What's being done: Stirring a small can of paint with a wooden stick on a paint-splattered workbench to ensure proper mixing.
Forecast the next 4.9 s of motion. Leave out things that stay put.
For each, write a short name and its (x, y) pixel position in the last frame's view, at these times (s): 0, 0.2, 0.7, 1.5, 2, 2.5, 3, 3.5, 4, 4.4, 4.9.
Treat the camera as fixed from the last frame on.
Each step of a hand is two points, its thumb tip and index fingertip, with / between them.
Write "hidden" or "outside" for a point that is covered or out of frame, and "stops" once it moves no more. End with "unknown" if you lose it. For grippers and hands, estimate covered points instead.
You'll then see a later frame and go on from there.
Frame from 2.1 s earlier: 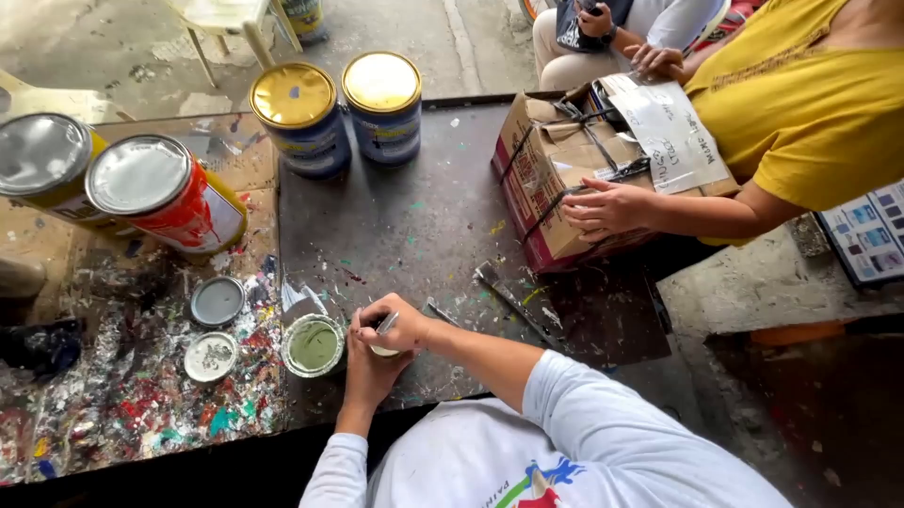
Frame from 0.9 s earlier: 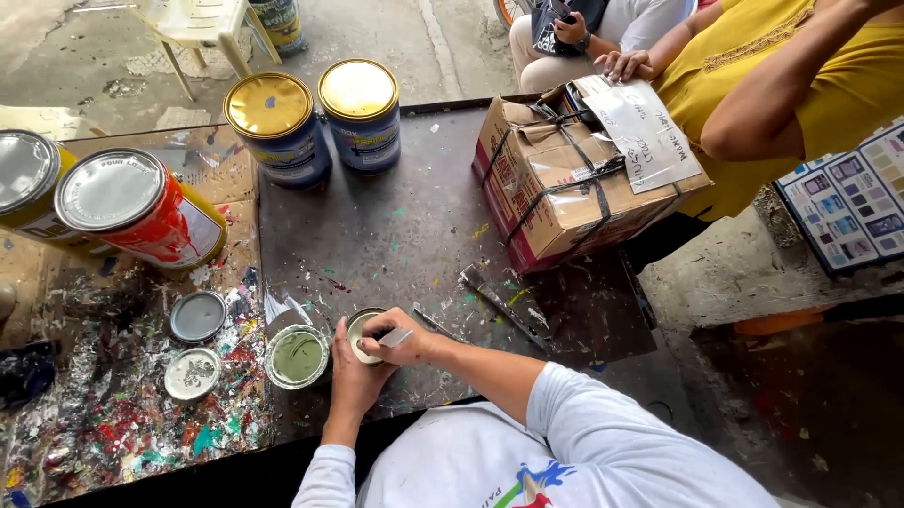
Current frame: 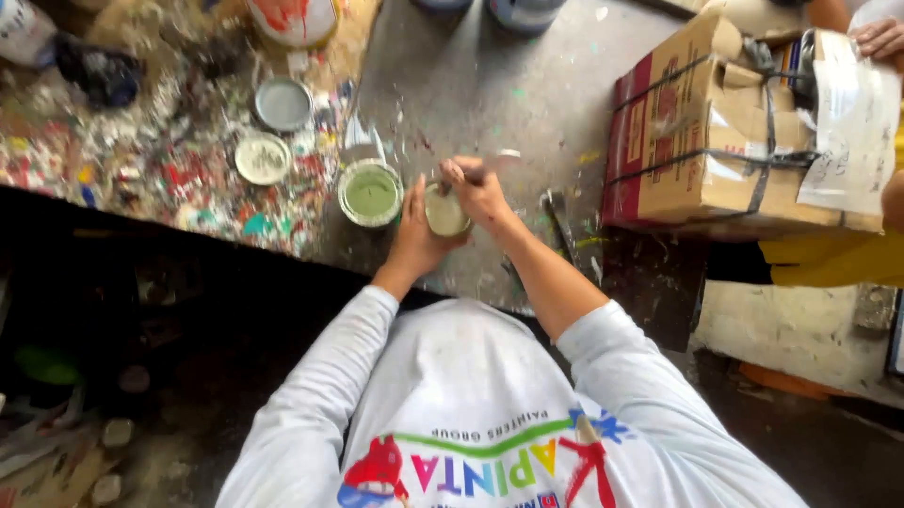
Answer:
metal paint spatula with wooden grip: (477, 172) (493, 184) (481, 196) (509, 182) (527, 199) (475, 174) (519, 176) (511, 199) (476, 161) (517, 172) (534, 201)
left hand: (470, 241)/(420, 176) (473, 245)/(423, 178) (471, 243)/(424, 179) (471, 250)/(440, 176) (476, 248)/(429, 175) stops
right hand: (441, 164)/(444, 188) (454, 169)/(458, 198) (436, 185)/(450, 210) (489, 158)/(481, 193) (489, 178)/(469, 202) (447, 162)/(451, 189) (502, 151)/(489, 181) (471, 183)/(461, 206) (448, 154)/(456, 185) (495, 150)/(489, 181) (521, 176)/(506, 209)

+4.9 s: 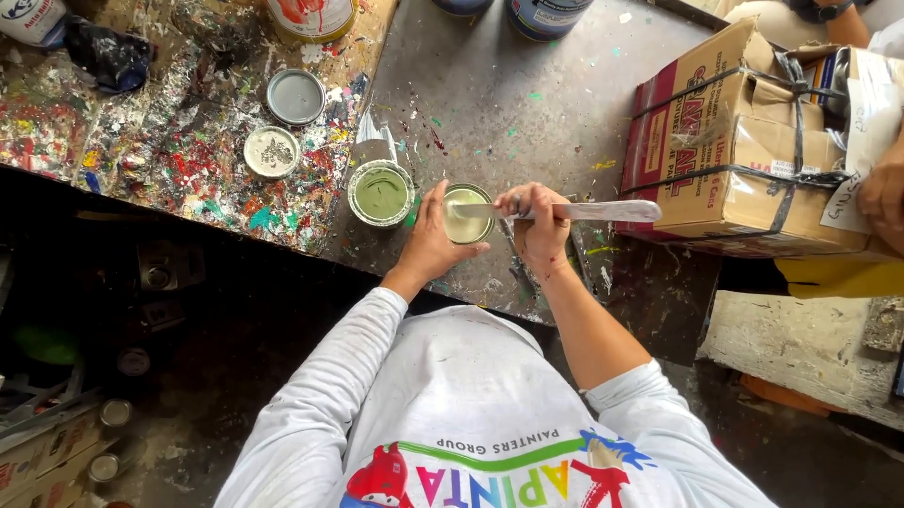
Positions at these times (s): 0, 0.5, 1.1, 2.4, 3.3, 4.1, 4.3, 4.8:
metal paint spatula with wooden grip: (551, 210) (479, 171) (533, 178) (501, 158) (534, 201) (514, 161) (536, 170) (545, 214)
right hand: (539, 184)/(521, 217) (446, 167)/(457, 194) (515, 153)/(507, 183) (468, 147)/(477, 178) (491, 179)/(481, 204) (492, 148)/(489, 178) (519, 147)/(508, 178) (518, 187)/(512, 221)

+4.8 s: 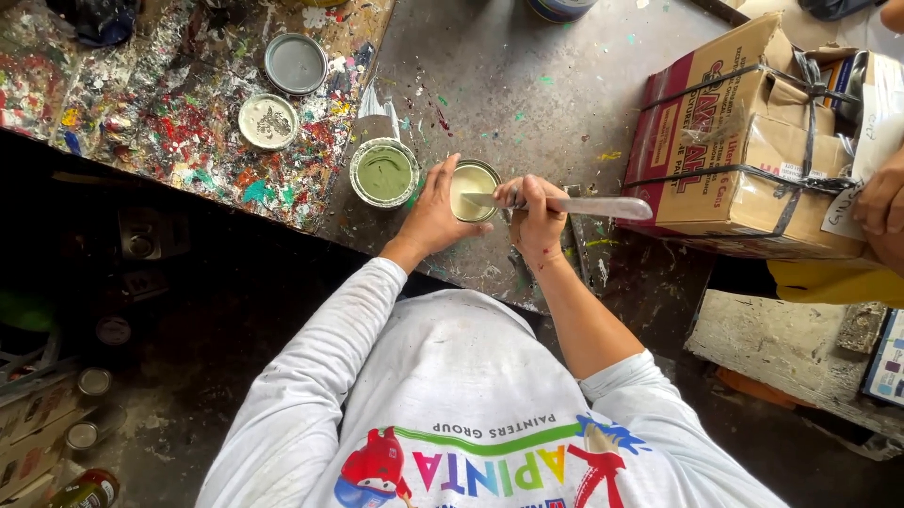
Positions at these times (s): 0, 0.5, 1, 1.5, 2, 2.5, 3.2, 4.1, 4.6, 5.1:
metal paint spatula with wooden grip: (554, 203) (502, 160) (532, 180) (516, 176) (522, 198) (519, 197) (519, 180) (524, 181) (534, 202) (518, 187)
left hand: (491, 231)/(458, 153) (483, 232)/(456, 154) (485, 239)/(460, 156) (497, 236)/(443, 159) (482, 243)/(457, 163) (496, 239)/(439, 161) (484, 242)/(451, 167) (477, 242)/(461, 159) (484, 240)/(446, 154) (480, 241)/(447, 162)
right hand: (528, 174)/(519, 208) (463, 152)/(473, 181) (487, 167)/(493, 199) (464, 158)/(471, 185) (470, 187)/(490, 212) (473, 178)/(476, 202) (475, 166)/(479, 195) (474, 169)/(480, 196) (481, 181)/(491, 210) (468, 175)/(477, 201)

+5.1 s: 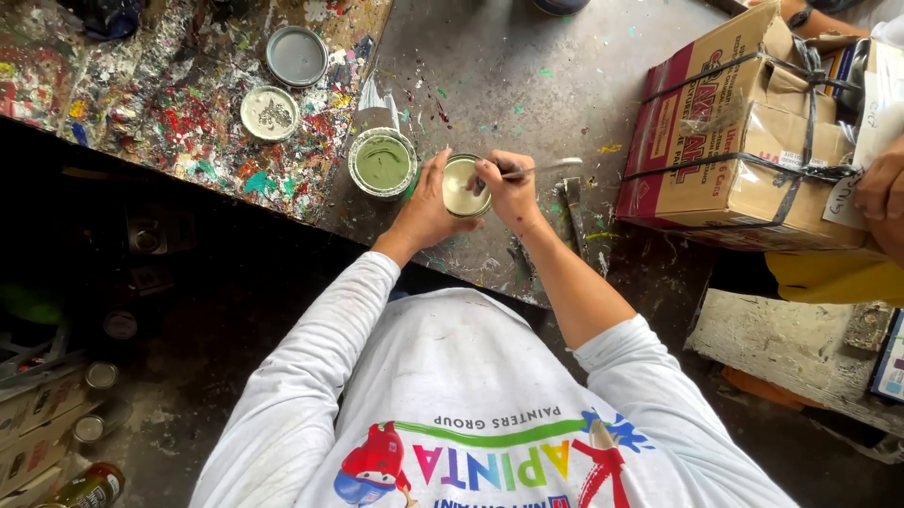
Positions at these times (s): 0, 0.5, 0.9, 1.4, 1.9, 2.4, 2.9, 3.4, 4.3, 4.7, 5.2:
metal paint spatula with wooden grip: (517, 174) (524, 185) (505, 166) (538, 181) (505, 161) (526, 193) (500, 162) (519, 197) (501, 190) (514, 205) (483, 169)
right hand: (467, 161)/(477, 188) (468, 170)/(488, 200) (452, 163)/(468, 190) (484, 165)/(499, 194) (458, 154)/(468, 180) (474, 177)/(489, 204) (451, 156)/(464, 184) (468, 183)/(486, 209) (456, 175)/(467, 200) (472, 186)/(477, 209) (455, 160)/(462, 177)

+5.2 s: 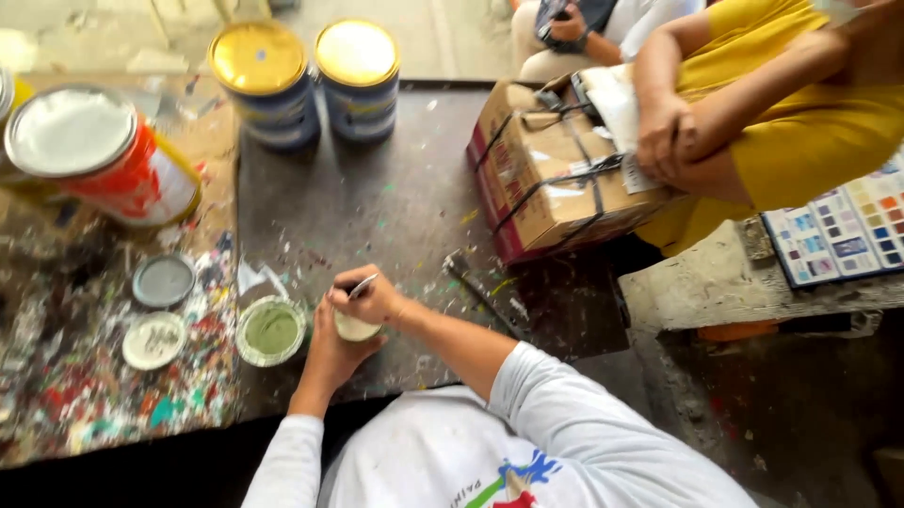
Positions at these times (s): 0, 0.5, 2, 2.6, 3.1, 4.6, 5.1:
metal paint spatula with wooden grip: (359, 289) (379, 308) (366, 287) (380, 274) (380, 306) (361, 279) (394, 277)
right hand: (332, 295)/(345, 305) (348, 305)/(361, 318) (323, 292)/(345, 307) (337, 284)/(354, 302) (331, 314)/(345, 327) (326, 283)/(339, 302) (354, 274)/(361, 299)

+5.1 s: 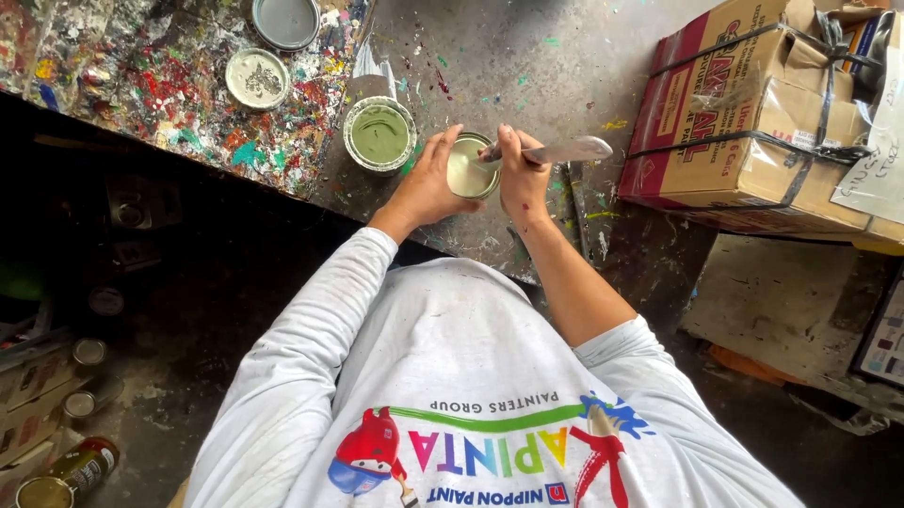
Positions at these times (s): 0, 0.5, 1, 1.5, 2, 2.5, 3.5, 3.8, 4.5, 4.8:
metal paint spatula with wooden grip: (537, 154) (516, 149) (535, 155) (509, 165) (498, 146) (504, 176) (505, 175) (492, 146) (491, 165) (495, 140)
left hand: (480, 210)/(462, 124) (479, 212)/(461, 127) (479, 211)/(463, 123) (487, 215)/(449, 121) (494, 204)/(442, 128) (480, 205)/(444, 128) (482, 203)/(448, 126) stops
right hand: (498, 127)/(489, 157) (464, 129)/(468, 159) (482, 138)/(494, 167) (470, 146)/(475, 169) (468, 134)/(467, 157) (470, 161)/(473, 180) (468, 161)/(488, 186) (456, 133)/(477, 160) (464, 146)/(461, 166) (468, 124)/(465, 149)

